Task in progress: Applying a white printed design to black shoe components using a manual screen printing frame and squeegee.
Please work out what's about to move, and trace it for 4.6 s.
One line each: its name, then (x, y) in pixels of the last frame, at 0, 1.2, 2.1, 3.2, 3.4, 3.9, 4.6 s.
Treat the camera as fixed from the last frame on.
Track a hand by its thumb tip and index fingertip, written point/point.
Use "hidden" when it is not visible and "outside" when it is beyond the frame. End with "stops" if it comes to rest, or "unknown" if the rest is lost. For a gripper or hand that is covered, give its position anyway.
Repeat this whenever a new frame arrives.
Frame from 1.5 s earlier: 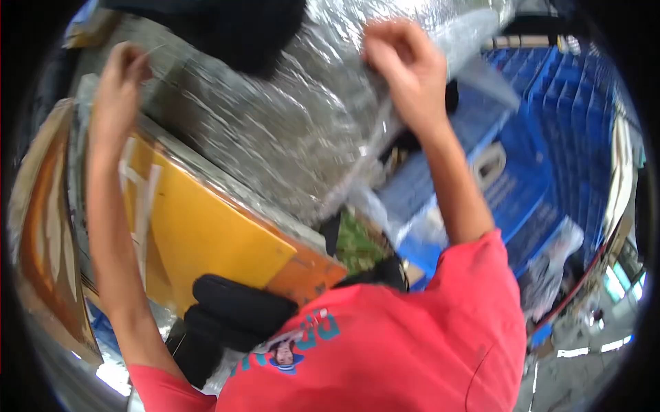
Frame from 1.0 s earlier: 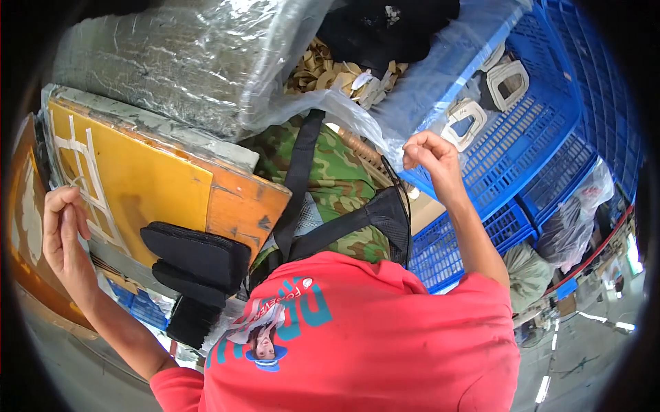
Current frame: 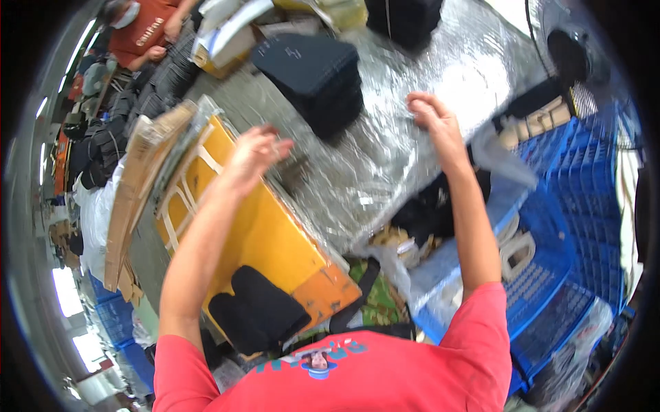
stack of black shoe pieces: (312, 82) (321, 109) (265, 130) (316, 157) (329, 164) (358, 112) (356, 26)
left hand: (271, 137)/(278, 127) (296, 77)/(293, 74) (232, 79)/(240, 42) (302, 125)/(294, 91) (304, 139)/(313, 115) (327, 103)/(348, 104) (342, 65)/(341, 57)
right hand: (414, 102)/(407, 98) (392, 69)/(375, 56) (280, 118)/(271, 103) (354, 122)/(337, 81) (363, 163)/(353, 136) (381, 163)/(401, 131) (390, 73)/(407, 57)

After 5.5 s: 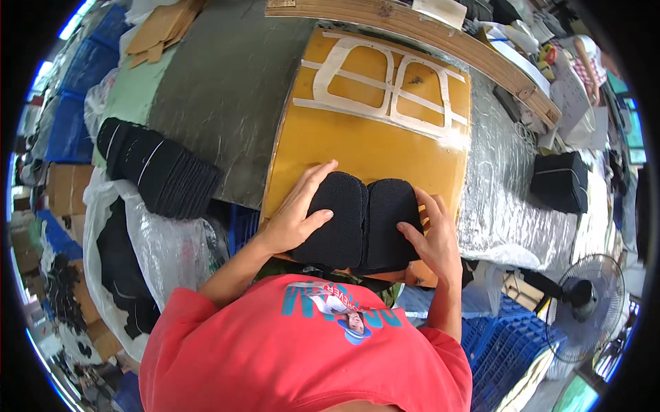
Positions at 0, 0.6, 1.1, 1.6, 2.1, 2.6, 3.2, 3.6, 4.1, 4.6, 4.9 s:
wooden screen printing frame: (423, 36) (423, 36) (423, 36) (423, 36) (423, 36) (423, 36) (423, 36) (407, 52) (383, 74) (376, 71) (382, 73)
wooden squeegee: (439, 10) (439, 10) (439, 10) (439, 10) (439, 10) (439, 10) (439, 10) (439, 10) (432, 47) (365, 47) (434, 48)
black shoe piece: (392, 221) (436, 87) (422, 74) (427, 76) (423, 75) (425, 76) (419, 78) (423, 97) stops
black shoe piece: (332, 218) (331, 214) (346, 96) (373, 77) (371, 73) (370, 75) (358, 62) stops
left hand: (327, 214)/(332, 164) (321, 202)/(329, 173) (331, 94)/(339, 81) (376, 82)/(370, 52) (386, 94)/(385, 63) (375, 83)/(372, 58) (340, 56)/(332, 40) (265, 37)/(298, 27) (304, 123)/(306, 120) stops
right hand: (402, 226)/(420, 189) (453, 91)/(460, 102) (404, 85)/(416, 68) (392, 93)/(410, 69) (391, 104)/(414, 71) (406, 98)/(420, 77) (422, 93)/(424, 79) (517, 114)/(518, 105) (441, 58)/(442, 48) (387, 63)/(385, 58) (450, 58)/(442, 48)

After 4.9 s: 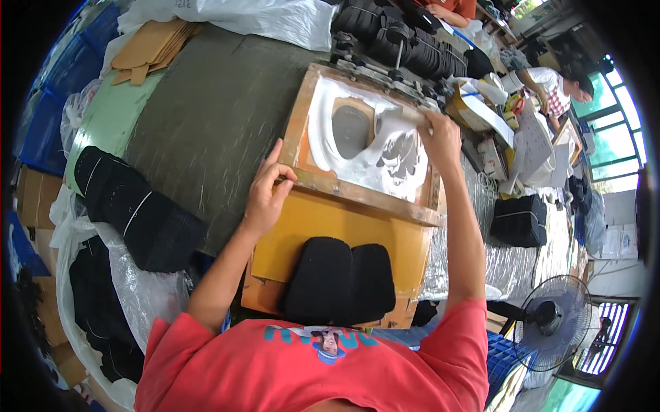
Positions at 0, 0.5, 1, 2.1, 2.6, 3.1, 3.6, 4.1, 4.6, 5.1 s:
wooden screen printing frame: (365, 142) (371, 144) (403, 109) stops
wooden squeegee: (415, 118) (424, 118) (424, 79) (424, 79) (424, 79) (424, 79) (424, 79) (424, 79) (424, 79) hidden
black shoe piece: (407, 178) (407, 178) (407, 178) (458, 227) (441, 238) (450, 231) (450, 231) (450, 231) (450, 231) hidden
black shoe piece: (360, 151) (360, 151) (360, 151) (290, 114) (248, 147) stops
left hand: (287, 182)/(289, 182) (286, 182)/(290, 181) (283, 84)/(289, 52) (269, 109)/(269, 94) (248, 165)/(242, 144) (220, 188)/(217, 168) (237, 204)/(243, 182) (145, 293)/(135, 270) (90, 207)/(102, 166) (67, 173)/(72, 127)
right hand: (425, 123)/(419, 113) (427, 126)/(428, 118) (496, 162)/(495, 155) (469, 222)/(480, 212) (444, 211)/(446, 196) (432, 224)/(435, 211) (385, 275)/(396, 239) (372, 266)/(385, 223) (379, 278)/(381, 243) (373, 267)/(383, 247)

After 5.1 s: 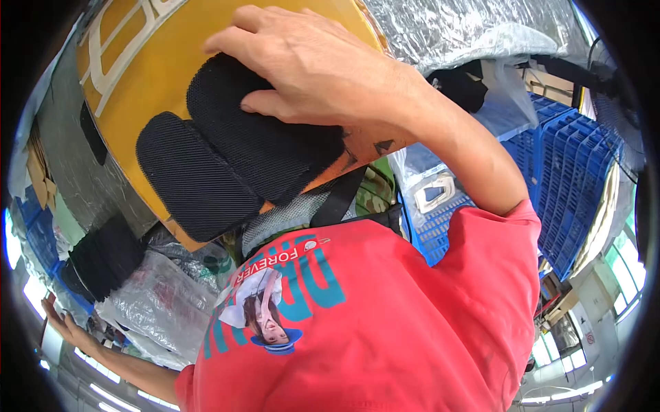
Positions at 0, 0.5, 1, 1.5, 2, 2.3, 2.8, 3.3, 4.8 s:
left hand: (63, 313)/(43, 298) (277, 276)/(301, 255) (371, 239)/(391, 217) (349, 240)/(360, 202) (320, 240)/(324, 201) (315, 243)/(333, 210) (283, 259)/(298, 231) (232, 295)/(248, 253) (102, 165)/(84, 154)
right hand: (253, 92)/(230, 56) (398, 236)/(397, 216) (388, 219)/(387, 212) (389, 207)/(387, 203) (356, 198)/(358, 192) (354, 201)/(355, 194) (365, 184)/(358, 179) (367, 158)/(363, 154) (269, 90)/(241, 60)

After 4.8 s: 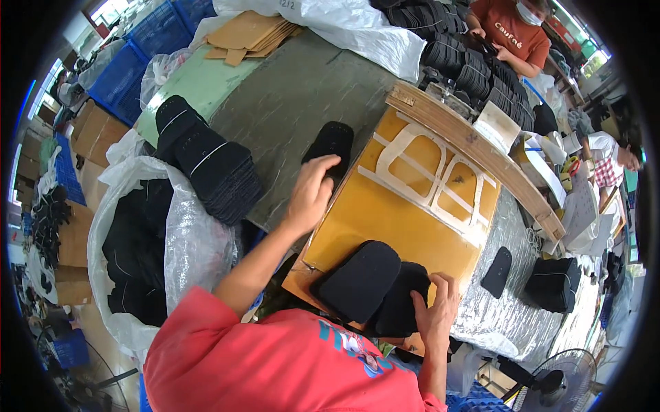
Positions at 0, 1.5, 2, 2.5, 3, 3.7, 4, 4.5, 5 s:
wooden screen printing frame: (480, 154) (480, 154) (480, 154) (480, 154) (480, 154) (480, 154) (480, 154) (480, 154) (465, 170)
black shoe piece: (402, 299) (493, 200) (495, 195) (496, 197) (505, 198) (498, 197) (496, 193) (498, 202) (500, 208)
black shoe piece: (359, 280) (403, 186) (401, 186) (403, 186) (415, 170) (421, 171) (421, 173) (423, 169) (449, 179)
left hand: (328, 182)/(335, 160) (388, 185)/(405, 170) (387, 183)/(402, 168) (387, 181)/(403, 167) (403, 154)/(415, 139) (428, 180)/(441, 160) (427, 177)/(437, 161) (407, 156)/(413, 136) (379, 138)/(394, 131)
right hand: (418, 294)/(431, 278) (453, 200)/(471, 186) (429, 198)/(447, 175) (449, 189)/(470, 171) (432, 196)/(464, 168) (445, 189)/(466, 173) (436, 195)/(465, 174) (451, 193)/(463, 181) (520, 224)/(523, 216)

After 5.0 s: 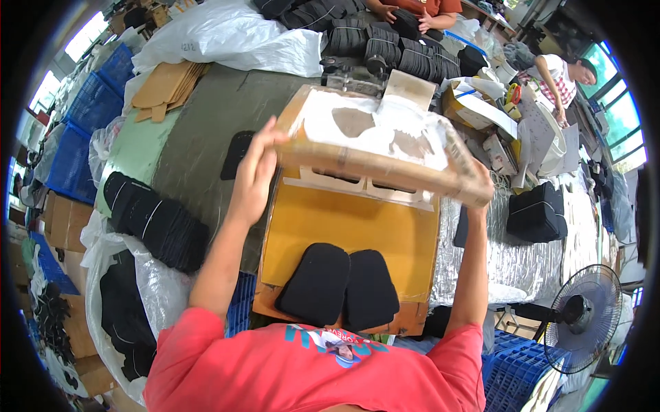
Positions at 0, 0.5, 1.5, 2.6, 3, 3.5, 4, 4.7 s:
wooden screen printing frame: (379, 142) (364, 158) (359, 155) (359, 141) (378, 124) stops
wooden squeegee: (408, 94) (389, 132) (323, 121) (386, 85) stops
black shoe piece: (394, 187) (394, 187) (394, 187) (394, 187) (394, 187) (405, 167) (465, 221) (459, 218)
black shoe piece: (336, 175) (336, 175) (336, 175) (336, 175) (336, 175) (336, 161) (299, 152) (235, 160)
left hand: (270, 151)/(284, 139) (284, 201)/(290, 198) (286, 202)/(291, 198) (261, 168)/(262, 149) (249, 124)/(254, 107) (317, 146)/(319, 134) (267, 134)/(268, 124) (223, 157)/(226, 149)
right hand: (467, 169)/(468, 160) (403, 138)/(404, 131) (341, 122)/(336, 118) (480, 90)/(476, 77) (412, 164)/(413, 155) (408, 165)/(412, 157) (472, 218)/(480, 206) (441, 234)/(449, 215)

